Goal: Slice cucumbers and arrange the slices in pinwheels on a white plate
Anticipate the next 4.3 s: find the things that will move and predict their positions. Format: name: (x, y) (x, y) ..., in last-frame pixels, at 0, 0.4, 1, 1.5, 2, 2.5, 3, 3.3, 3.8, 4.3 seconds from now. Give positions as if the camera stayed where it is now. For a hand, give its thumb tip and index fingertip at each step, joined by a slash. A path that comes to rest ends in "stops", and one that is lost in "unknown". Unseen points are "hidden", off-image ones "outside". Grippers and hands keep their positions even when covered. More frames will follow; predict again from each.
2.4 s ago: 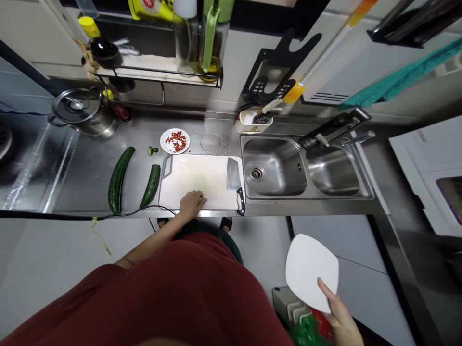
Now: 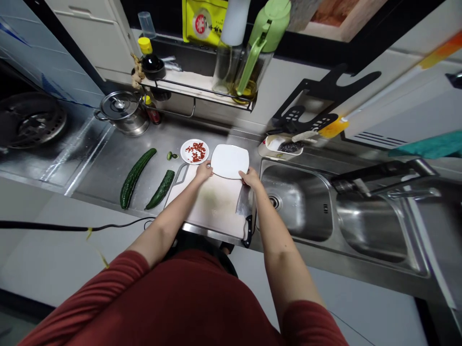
short cut cucumber: (162, 190) (162, 190) (162, 190) (162, 190) (162, 190) (162, 190) (162, 190) (161, 190) (160, 190) (187, 195)
left hand: (211, 169)/(212, 163) (212, 168)/(213, 162) (211, 167)/(213, 161) (211, 166)/(212, 160) (212, 165)/(210, 160) (202, 171)/(202, 166) (177, 183)/(172, 174) (170, 186)/(162, 177) (169, 185)/(162, 178) (195, 201)/(196, 190)
right hand: (238, 172)/(241, 170) (239, 172)/(244, 169) (238, 171)/(245, 169) (239, 171)/(247, 168) (240, 169)/(247, 169) (243, 184)/(244, 181) (247, 213)/(252, 210) (243, 215)/(252, 209) stops

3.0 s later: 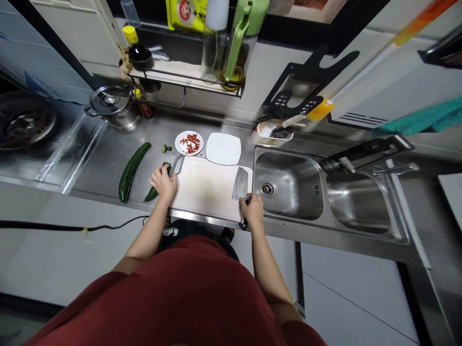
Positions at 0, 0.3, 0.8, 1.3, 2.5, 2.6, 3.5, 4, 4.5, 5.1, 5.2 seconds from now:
short cut cucumber: (159, 183) (159, 182) (158, 182) (185, 185) (188, 187) stops
black-handled cleaver: (241, 192) (241, 192) (240, 194) (241, 193) (220, 191) (217, 190) stops
left hand: (174, 174)/(169, 166) (168, 177)/(159, 170) (166, 177)/(159, 170) (193, 190)/(193, 179) (205, 187)/(207, 183) stops
right hand: (243, 198)/(248, 195) (240, 200)/(248, 194) (241, 202)/(248, 194) (241, 202)/(249, 194) (223, 199)/(223, 197) (221, 199)/(221, 197) (218, 199)/(218, 196) (221, 207)/(220, 204) stops

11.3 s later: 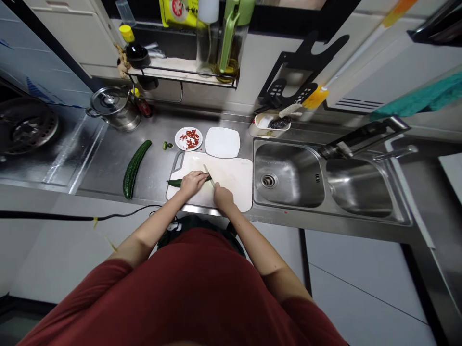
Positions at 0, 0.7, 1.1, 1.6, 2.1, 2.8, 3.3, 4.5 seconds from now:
black-handled cleaver: (212, 181) (216, 188) (221, 187) (227, 187) (226, 188) (233, 187) (233, 187) (223, 179)
thin cucumber slice: hidden hidden hidden (217, 176) (212, 174) (193, 159) (191, 156) (190, 156)
left hand: (206, 179)/(209, 176) (206, 178)/(208, 176) (206, 178)/(208, 173) (200, 173)/(202, 169) (212, 177)/(211, 172) (192, 159)/(189, 157) (187, 157)/(187, 155) (196, 176)/(198, 174)
right hand: (219, 193)/(216, 189) (225, 204)/(222, 199) (228, 198)/(228, 196) (233, 195)/(235, 188) (235, 194)/(236, 182) (241, 197)/(243, 187) (243, 197)/(243, 188) (229, 187)/(230, 183)

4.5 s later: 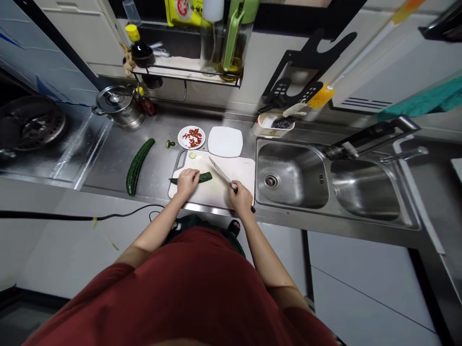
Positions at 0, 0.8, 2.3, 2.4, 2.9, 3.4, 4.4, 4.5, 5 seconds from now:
black-handled cleaver: (225, 178) (219, 177) (219, 186) (219, 186) (219, 187) (216, 183) (215, 182) (214, 181) (216, 185)
left hand: (199, 174)/(200, 173) (208, 178)/(210, 175) stops
right hand: (231, 186)/(232, 182) (223, 187)/(225, 188) (226, 198)/(225, 197) (225, 196)/(224, 196) (225, 198)/(224, 198) (223, 194)/(222, 194) (222, 194)/(220, 194) (222, 193)/(220, 193) (222, 197)/(221, 197)

